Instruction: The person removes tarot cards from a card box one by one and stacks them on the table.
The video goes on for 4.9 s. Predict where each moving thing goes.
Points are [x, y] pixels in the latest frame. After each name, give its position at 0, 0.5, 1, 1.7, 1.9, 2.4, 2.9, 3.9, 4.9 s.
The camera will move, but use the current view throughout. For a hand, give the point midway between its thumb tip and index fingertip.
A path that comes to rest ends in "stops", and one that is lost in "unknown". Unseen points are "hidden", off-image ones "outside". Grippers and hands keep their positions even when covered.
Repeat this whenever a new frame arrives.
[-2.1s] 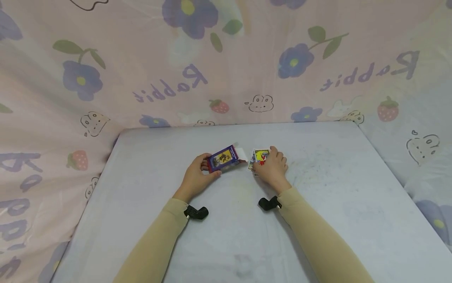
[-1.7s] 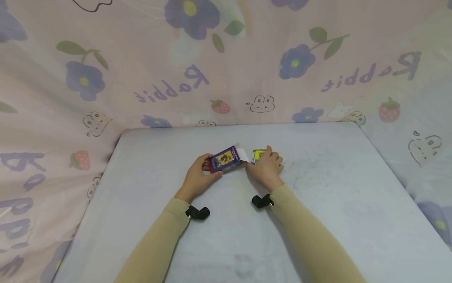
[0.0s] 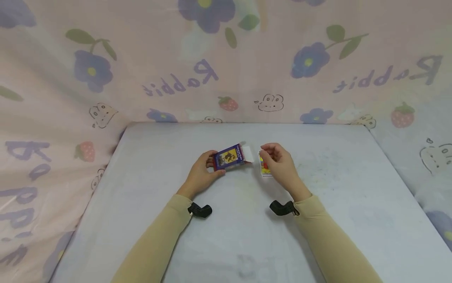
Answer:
tarot card with yellow-robed figure: hidden hidden hidden hidden [245, 154] [248, 152] [252, 149] [268, 143] [265, 160]
right hand: [264, 151] [255, 154] [248, 155] [247, 161] [250, 158] [257, 155] [266, 151] [285, 146] [275, 158]

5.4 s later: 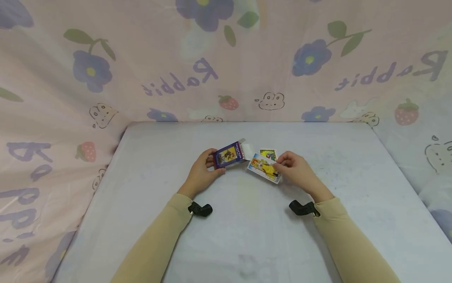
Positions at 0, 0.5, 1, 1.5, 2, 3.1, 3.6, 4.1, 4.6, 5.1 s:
tarot card with yellow-robed figure: [265, 168] [278, 155] [272, 159] [272, 160] [267, 161] [265, 157] stops
right hand: [278, 165] [288, 156] [282, 158] [282, 161] [275, 158] [260, 163] [259, 160] [257, 153] [249, 157] [247, 156]

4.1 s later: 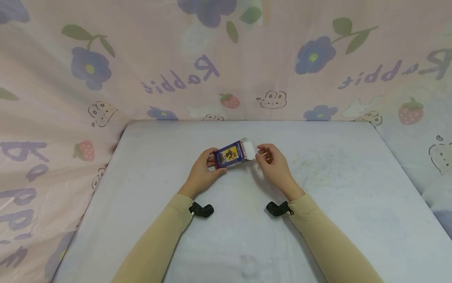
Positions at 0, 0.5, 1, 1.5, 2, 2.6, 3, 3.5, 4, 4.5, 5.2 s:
tarot card with figure against blue sky: hidden hidden hidden [246, 151] [250, 151] [256, 152] [258, 155] [280, 151] [272, 159] stops
right hand: [258, 152] [250, 157] [248, 156] [249, 158] [261, 154] [267, 148] [264, 152] [287, 150] [285, 165] [278, 160] [278, 160]

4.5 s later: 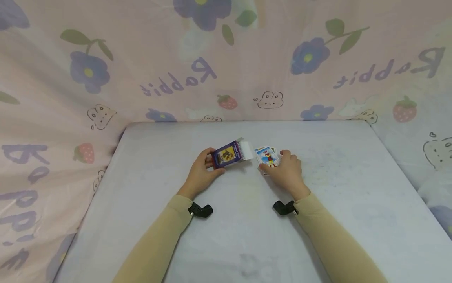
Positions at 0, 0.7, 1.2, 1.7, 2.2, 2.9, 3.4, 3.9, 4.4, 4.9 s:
right hand: [275, 159] [276, 160] [268, 148] [256, 151] [255, 151] [248, 153] [245, 155] [247, 158] [259, 151] [258, 147]

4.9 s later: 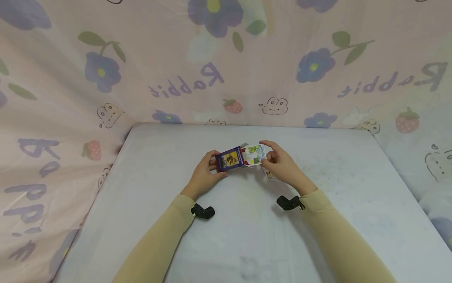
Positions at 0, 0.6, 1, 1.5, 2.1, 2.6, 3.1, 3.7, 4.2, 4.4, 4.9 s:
white tarot card with red and green picture: [254, 155] [258, 156] [263, 159] [270, 160] [279, 163] [276, 167] [276, 168] [275, 172] stops
right hand: [262, 151] [262, 151] [267, 157] [277, 160] [286, 167] [285, 174] [284, 173] [268, 153] [259, 152] [256, 153] [250, 154]

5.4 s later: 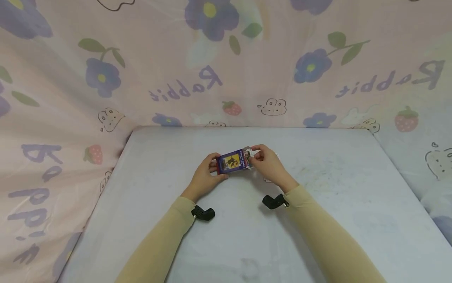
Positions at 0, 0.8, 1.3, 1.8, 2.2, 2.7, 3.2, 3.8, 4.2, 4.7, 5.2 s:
yellow tarot card with dark figure: [249, 156] [256, 159] [258, 160] [258, 162] [262, 164] [276, 159] [277, 161] [272, 163] [271, 165] [276, 165] [272, 165]
right hand: [252, 154] [265, 153] [266, 154] [263, 158] [269, 160] [285, 159] [285, 164] [282, 166] [282, 167] [283, 164] [278, 164]

